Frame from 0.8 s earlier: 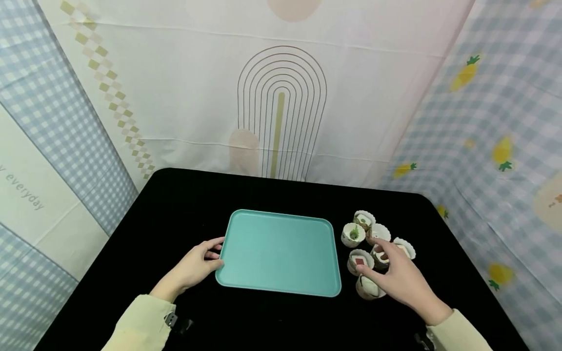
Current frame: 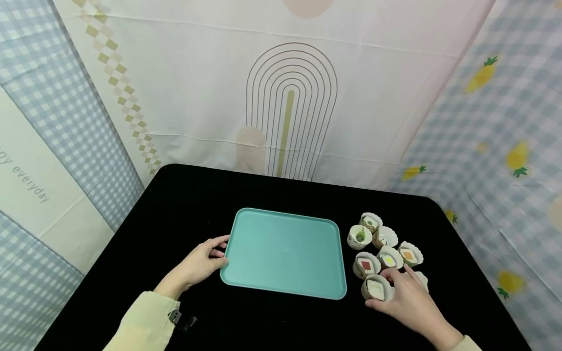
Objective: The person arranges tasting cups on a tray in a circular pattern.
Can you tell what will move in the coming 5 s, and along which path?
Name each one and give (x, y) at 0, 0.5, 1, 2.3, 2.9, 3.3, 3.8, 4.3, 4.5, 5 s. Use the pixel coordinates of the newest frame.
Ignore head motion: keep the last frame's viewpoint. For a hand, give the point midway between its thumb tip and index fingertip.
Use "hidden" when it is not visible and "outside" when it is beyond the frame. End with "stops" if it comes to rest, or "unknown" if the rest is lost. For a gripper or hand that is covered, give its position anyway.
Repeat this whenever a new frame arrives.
beige paper cup with white square: (376, 290) (375, 289) (381, 281) (296, 221) (285, 218) stops
right hand: (374, 288) (371, 286) (377, 275) (294, 218) (284, 216) (281, 216) (281, 213) (298, 212) (311, 215) (371, 239)

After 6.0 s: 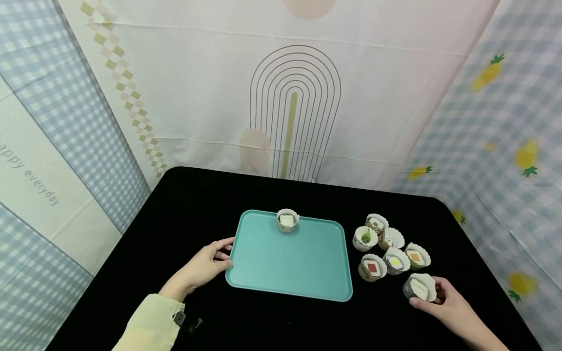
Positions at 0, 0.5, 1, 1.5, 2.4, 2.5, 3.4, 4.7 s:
blue-gray paper cup with white square: (420, 289) (420, 288) (422, 287) (429, 269) (366, 236) (359, 234) (318, 237) (309, 233)
right hand: (422, 287) (415, 287) (418, 285) (423, 269) (361, 238) (354, 237) (317, 237) (310, 232)

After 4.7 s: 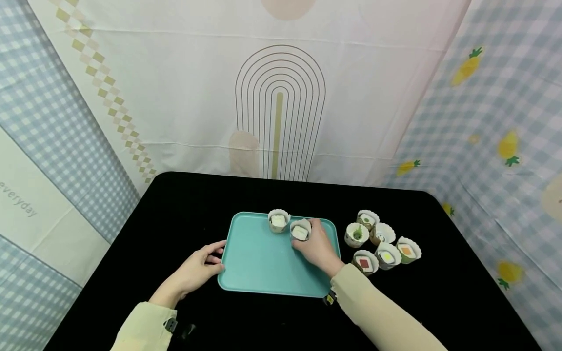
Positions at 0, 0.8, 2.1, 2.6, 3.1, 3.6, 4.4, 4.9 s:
green paper cup with orange square: (407, 251) (407, 251) (407, 251) (407, 251) (407, 251) (407, 250) (411, 247) (410, 234)
right hand: (301, 231) (301, 228) (329, 228) (395, 228) (416, 238) (410, 246) (409, 247) (408, 233)

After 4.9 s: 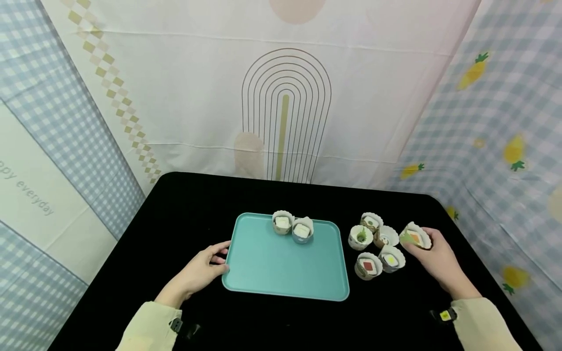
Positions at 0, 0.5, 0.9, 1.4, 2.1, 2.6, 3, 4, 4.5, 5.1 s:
green paper cup with orange square: (414, 237) (391, 233) (374, 232) (356, 231) (322, 244) (317, 249) stops
right hand: (412, 236) (389, 231) (372, 230) (354, 229) (320, 244) (315, 250) (316, 249) (317, 248) (315, 248) (328, 240)

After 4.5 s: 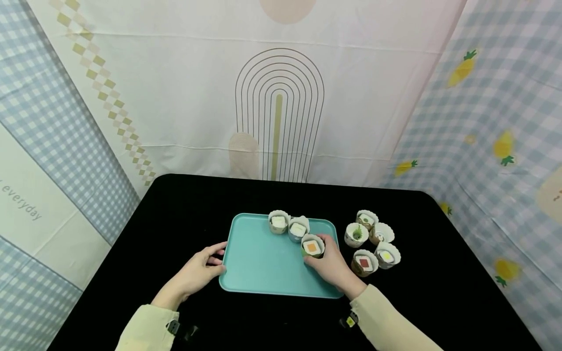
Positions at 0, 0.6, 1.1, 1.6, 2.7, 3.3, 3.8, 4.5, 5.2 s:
paper cup with red square: (364, 263) (364, 263) (364, 263) (364, 263) (360, 269) (361, 269) (361, 260) (325, 266) (312, 275)
right hand: (312, 247) (324, 238) (356, 242) (363, 252) (357, 265) (358, 267) (357, 257) (321, 265) (309, 278)

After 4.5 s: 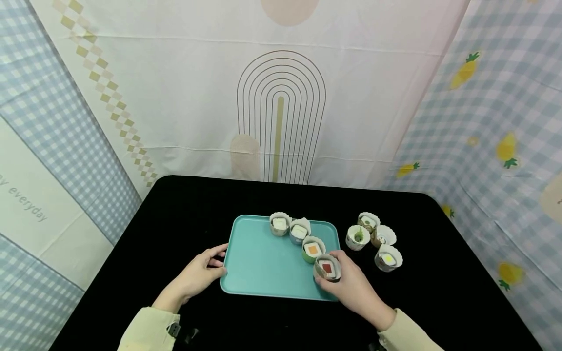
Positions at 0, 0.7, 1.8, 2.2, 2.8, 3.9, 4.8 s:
paper cup with red square: (327, 268) (313, 278) (308, 272) stops
right hand: (323, 267) (310, 280) (310, 278) (311, 277) (343, 259) (389, 254) (384, 260)

